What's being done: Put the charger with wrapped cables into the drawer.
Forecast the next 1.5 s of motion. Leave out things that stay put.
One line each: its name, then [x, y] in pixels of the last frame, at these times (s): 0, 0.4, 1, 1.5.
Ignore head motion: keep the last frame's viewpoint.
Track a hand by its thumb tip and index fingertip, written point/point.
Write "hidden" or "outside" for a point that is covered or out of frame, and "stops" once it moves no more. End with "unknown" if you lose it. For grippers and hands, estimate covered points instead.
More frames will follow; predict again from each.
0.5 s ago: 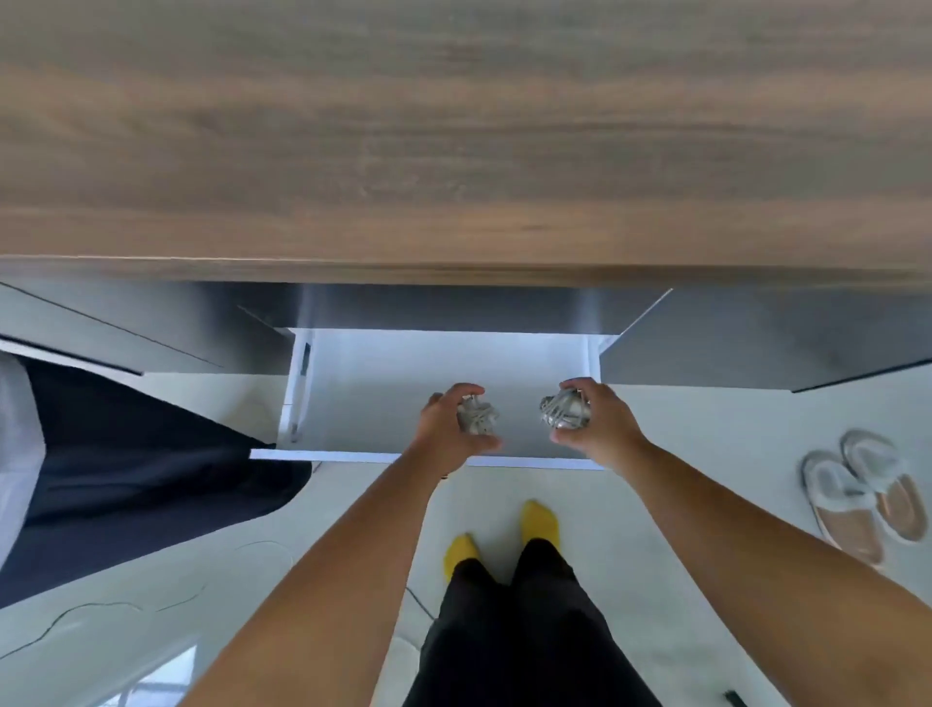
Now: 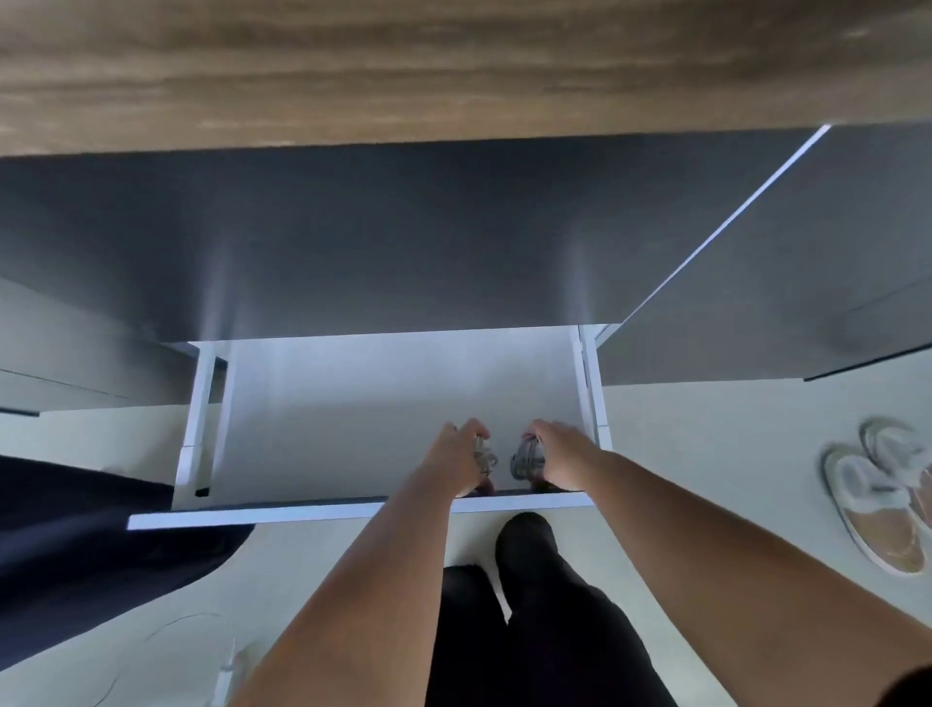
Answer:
charger with wrapped cable: [485, 461] [492, 463] [501, 445] [501, 445]
charger with wrapped cable: [527, 461] [525, 466] [559, 461] [559, 461]
white drawer: [393, 426] [393, 426] [393, 426] [400, 399]
left hand: [489, 488]/[486, 438] [493, 488]/[491, 437] [399, 521]/[407, 522] [391, 450]/[389, 463]
right hand: [547, 470]/[524, 439] [550, 453]/[518, 435] [622, 555]/[615, 559] [580, 478]/[576, 463]

